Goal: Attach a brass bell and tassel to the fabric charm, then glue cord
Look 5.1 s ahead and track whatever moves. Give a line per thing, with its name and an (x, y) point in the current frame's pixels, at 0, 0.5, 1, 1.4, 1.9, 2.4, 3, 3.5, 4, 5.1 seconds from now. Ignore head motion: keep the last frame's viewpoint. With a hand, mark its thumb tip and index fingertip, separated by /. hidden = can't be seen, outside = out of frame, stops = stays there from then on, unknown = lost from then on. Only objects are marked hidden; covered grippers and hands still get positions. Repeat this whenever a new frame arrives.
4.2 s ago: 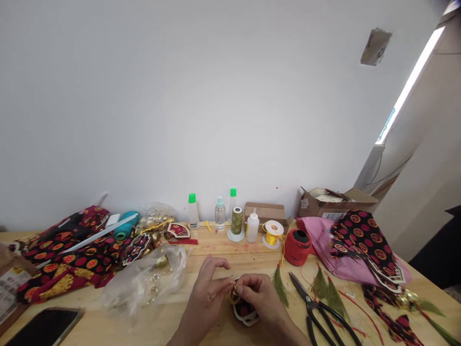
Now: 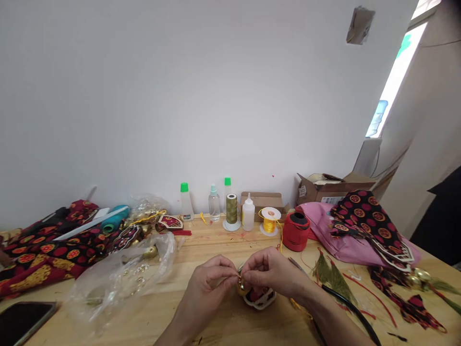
patterned fabric charm with white frame: (259, 294) (254, 298) (253, 301) (256, 294) (258, 294) (256, 297) (257, 294) (256, 287) (249, 277) (260, 217)
brass bell with green tassel: (243, 286) (241, 293) (242, 298) (242, 283) (240, 285) (243, 294) (242, 288) (237, 284) (227, 273) (222, 283)
left hand: (238, 277)/(244, 286) (236, 279)/(242, 291) (236, 282)/(241, 297) (237, 276)/(240, 285) (237, 275)/(237, 281) (240, 281)/(242, 287) (238, 277)/(240, 284) (233, 273)/(235, 280) (221, 262)/(225, 268) (173, 301)/(182, 274)
right hand: (243, 278)/(241, 284) (238, 285)/(240, 289) (245, 286)/(239, 289) (245, 267)/(244, 277) (242, 272)/(240, 276) (237, 283)/(241, 287) (237, 270)/(241, 278) (247, 271)/(249, 263) (255, 320)/(247, 258) (301, 216)/(246, 186)

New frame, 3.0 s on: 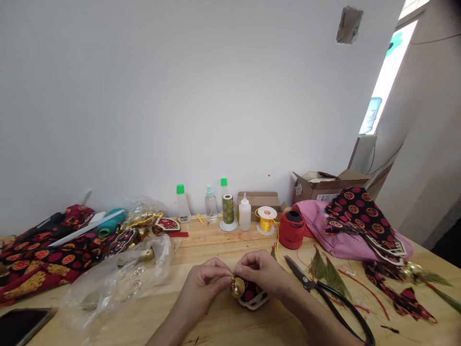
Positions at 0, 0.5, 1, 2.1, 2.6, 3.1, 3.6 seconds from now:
patterned fabric charm with white frame: (253, 293) (251, 286) (245, 276) (246, 217) (216, 254) (214, 337) (219, 285)
brass bell with green tassel: (238, 287) (232, 284) (223, 273) (209, 283) hidden hidden outside
left hand: (233, 277)/(236, 284) (228, 273)/(231, 279) (216, 262)/(221, 268) (165, 303)/(176, 275) (167, 270)/(278, 304) (200, 299)/(233, 286) (212, 275)/(221, 261)
right hand: (232, 270)/(237, 278) (242, 271)/(244, 263) (251, 319)/(244, 257) (288, 215)/(230, 187) (262, 251)/(181, 205) (244, 321)/(145, 312) (243, 330)/(231, 329)

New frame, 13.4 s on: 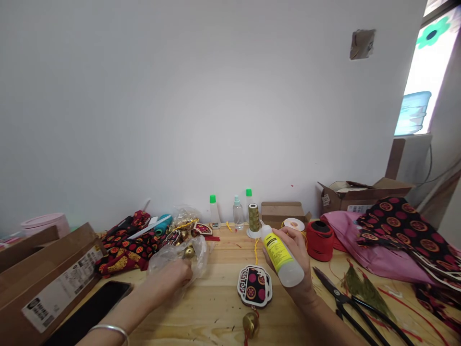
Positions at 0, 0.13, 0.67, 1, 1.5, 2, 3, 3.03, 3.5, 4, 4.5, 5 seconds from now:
patterned fabric charm with white frame: (255, 286) (255, 286) (255, 286) (255, 286) (257, 291) (255, 292) stops
white glue bottle with yellow label: (282, 258) (280, 257) (292, 239) (283, 237) (277, 242) (265, 261) (256, 260) (255, 261) (262, 260) (260, 265) stops
left hand: (181, 278)/(181, 290) (184, 277)/(185, 289) (171, 244)/(171, 242) (244, 260)/(244, 268) (250, 267)/(251, 276) (244, 268)/(247, 272) (245, 269)/(248, 274) (245, 269)/(249, 274) (250, 275)/(254, 276) stops
right hand: (268, 247)/(273, 230) (268, 247)/(272, 230) (272, 238)/(277, 224) (270, 236)/(274, 243) (265, 246)/(271, 244) (253, 267)/(258, 267) (247, 275)/(247, 256) (245, 276)/(247, 257) (250, 273)/(255, 257) (246, 279)/(251, 264) stops

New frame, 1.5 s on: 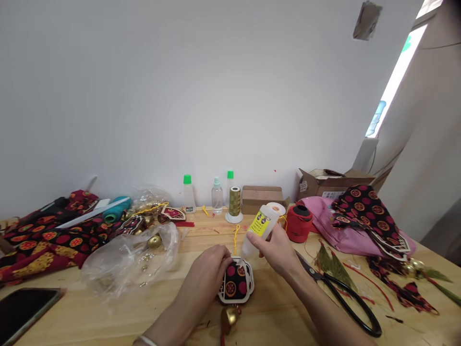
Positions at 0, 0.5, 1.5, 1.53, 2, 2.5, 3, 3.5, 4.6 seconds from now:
white glue bottle with yellow label: (260, 228) (246, 248) (234, 250) (234, 250) (241, 249) (238, 254) (238, 254) (239, 252) (240, 251)
right hand: (248, 232)/(254, 230) (234, 257)/(239, 256) (227, 267)/(228, 245) (226, 268)/(227, 246) (231, 264)/(238, 245) (227, 271)/(233, 254) (228, 271)/(234, 253) (227, 271)/(236, 253) (230, 269)/(236, 245)

